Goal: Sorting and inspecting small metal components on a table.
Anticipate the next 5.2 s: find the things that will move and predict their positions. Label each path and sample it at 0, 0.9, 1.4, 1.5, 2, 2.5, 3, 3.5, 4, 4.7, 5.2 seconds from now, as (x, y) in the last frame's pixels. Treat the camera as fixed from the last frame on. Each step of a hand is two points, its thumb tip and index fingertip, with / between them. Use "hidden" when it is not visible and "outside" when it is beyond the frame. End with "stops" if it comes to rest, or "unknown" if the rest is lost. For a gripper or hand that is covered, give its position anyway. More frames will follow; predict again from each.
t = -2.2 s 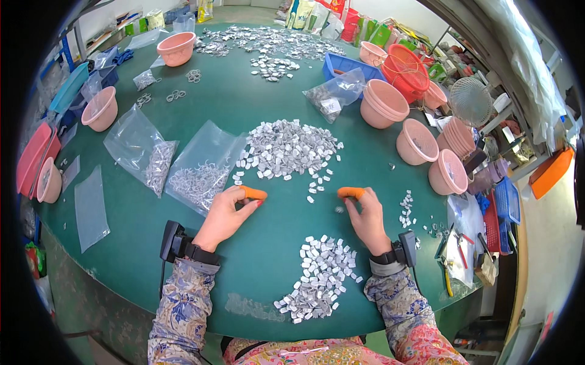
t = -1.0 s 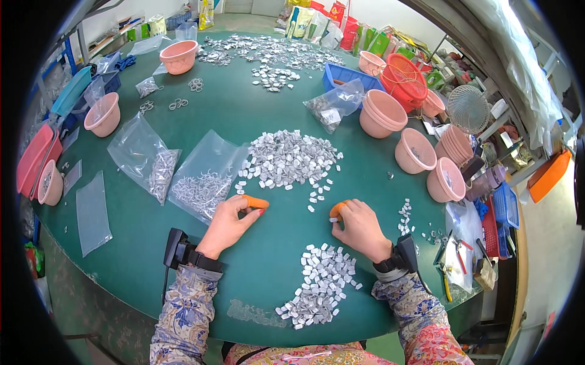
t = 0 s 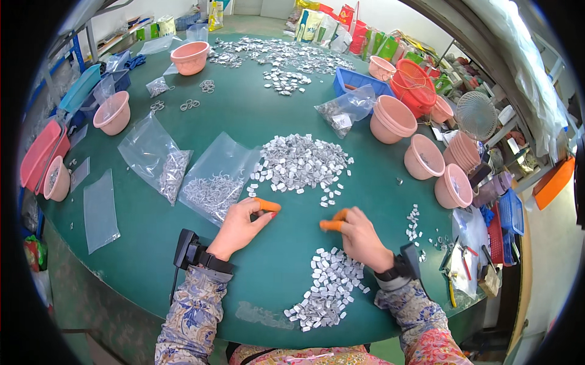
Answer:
small silver metal piece: hidden hidden hidden hidden (352, 218) (371, 208) hidden hidden hidden hidden hidden
small silver metal piece: hidden hidden hidden hidden hidden hidden (339, 216) (340, 219) (354, 223) (345, 223) hidden
right hand: (345, 232)/(324, 226) (354, 231)/(333, 227) (347, 216)/(323, 208) (346, 211)/(325, 196) (364, 226)/(361, 213) (380, 208)/(379, 197) (358, 220)/(344, 207) (343, 214)/(342, 204) (380, 225)/(372, 214) (347, 226)/(346, 212) (343, 221)/(342, 209)

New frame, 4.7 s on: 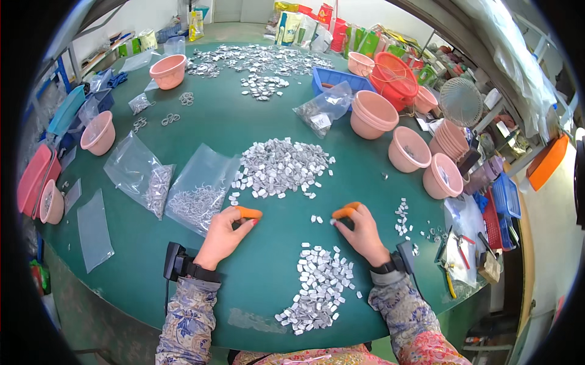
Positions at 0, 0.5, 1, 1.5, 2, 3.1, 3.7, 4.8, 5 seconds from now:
right hand: (334, 225)/(332, 211) (330, 221)/(327, 208) (336, 226)/(318, 217) (337, 210)/(318, 200) (339, 222)/(344, 201) (343, 215)/(339, 206) (331, 235)/(330, 225) (336, 228)/(318, 219) (310, 203)/(304, 190)

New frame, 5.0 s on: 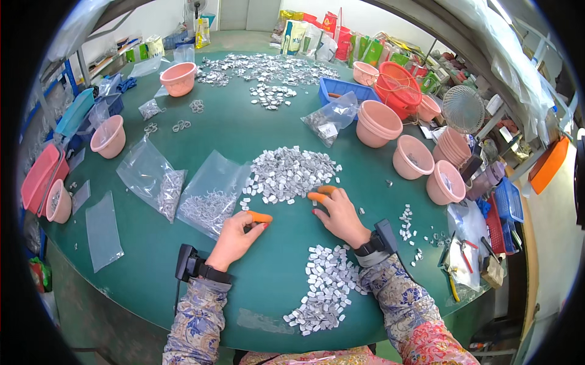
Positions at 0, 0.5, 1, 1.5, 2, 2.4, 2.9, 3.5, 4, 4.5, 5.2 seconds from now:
small silver metal piece: hidden (331, 221) (331, 221) (328, 234) (368, 212) hidden hidden hidden hidden hidden hidden
small silver metal piece: hidden hidden hidden hidden hidden hidden hidden (347, 222) (355, 233) stops
right hand: (318, 210)/(313, 197) (344, 214)/(341, 212) (359, 217)/(348, 209) (344, 236)/(325, 228) (363, 218)/(365, 208) (358, 182)/(351, 169) (349, 213)/(340, 202) (356, 225)/(353, 216) (362, 234)/(360, 224) (373, 227)/(366, 217) (360, 237)/(357, 227)

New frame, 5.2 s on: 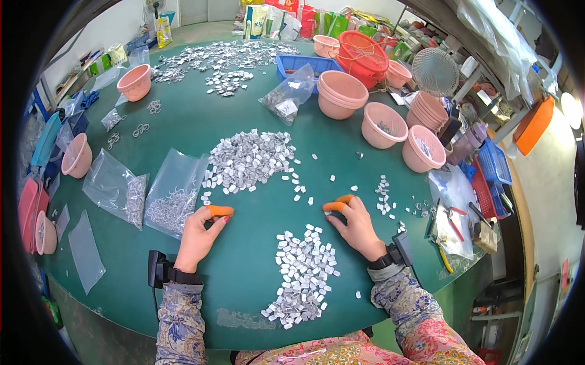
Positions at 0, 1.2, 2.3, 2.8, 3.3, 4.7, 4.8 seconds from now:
right hand: (334, 217)/(328, 207) (318, 206)/(307, 201) (323, 204)/(316, 195) (305, 196)/(300, 186) (320, 193)/(309, 188) (312, 191)/(291, 186) (310, 187)/(289, 181)

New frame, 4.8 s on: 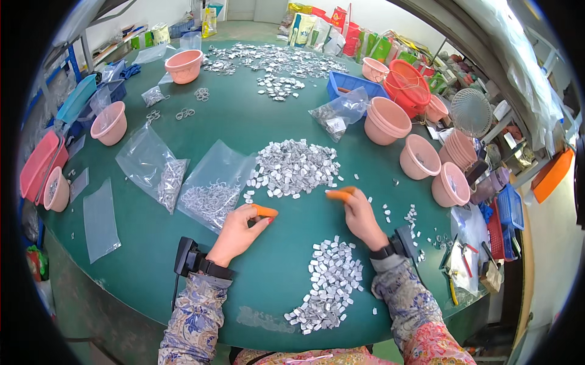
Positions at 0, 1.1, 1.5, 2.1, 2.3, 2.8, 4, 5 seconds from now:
small cluster of silver metal pieces: (411, 218) (411, 218) (411, 218) (411, 218) (411, 218) (411, 218) (409, 216) (397, 199)
right hand: (348, 204)/(330, 195) (345, 216)/(342, 202) (357, 218)/(353, 207) (367, 224)/(355, 216) (360, 234)/(342, 229) (334, 208)/(330, 202) (398, 218)/(403, 211) (385, 199)/(388, 188)

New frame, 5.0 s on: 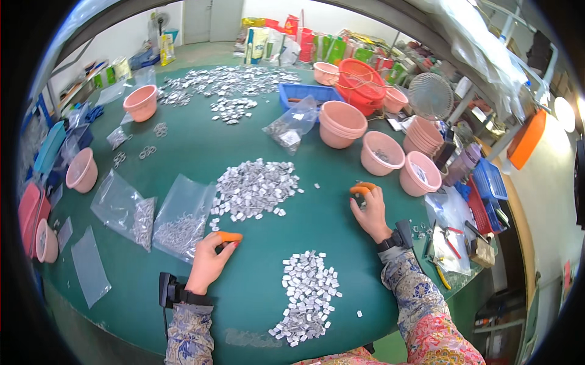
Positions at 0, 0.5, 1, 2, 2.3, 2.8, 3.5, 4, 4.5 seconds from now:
pile of small silver metal pieces: (305, 297) (305, 297) (305, 297) (305, 297) (302, 306) (291, 308) stops
small cluster of silver metal pieces: (359, 200) hidden hidden (368, 211) stops
right hand: (351, 201)/(352, 189) (306, 191)/(298, 179) (354, 198)/(357, 187) (342, 216)/(334, 202) (293, 292)/(280, 261) (325, 255)/(319, 240) (303, 268)/(294, 262) (335, 231)/(322, 220) (340, 222)/(331, 210)

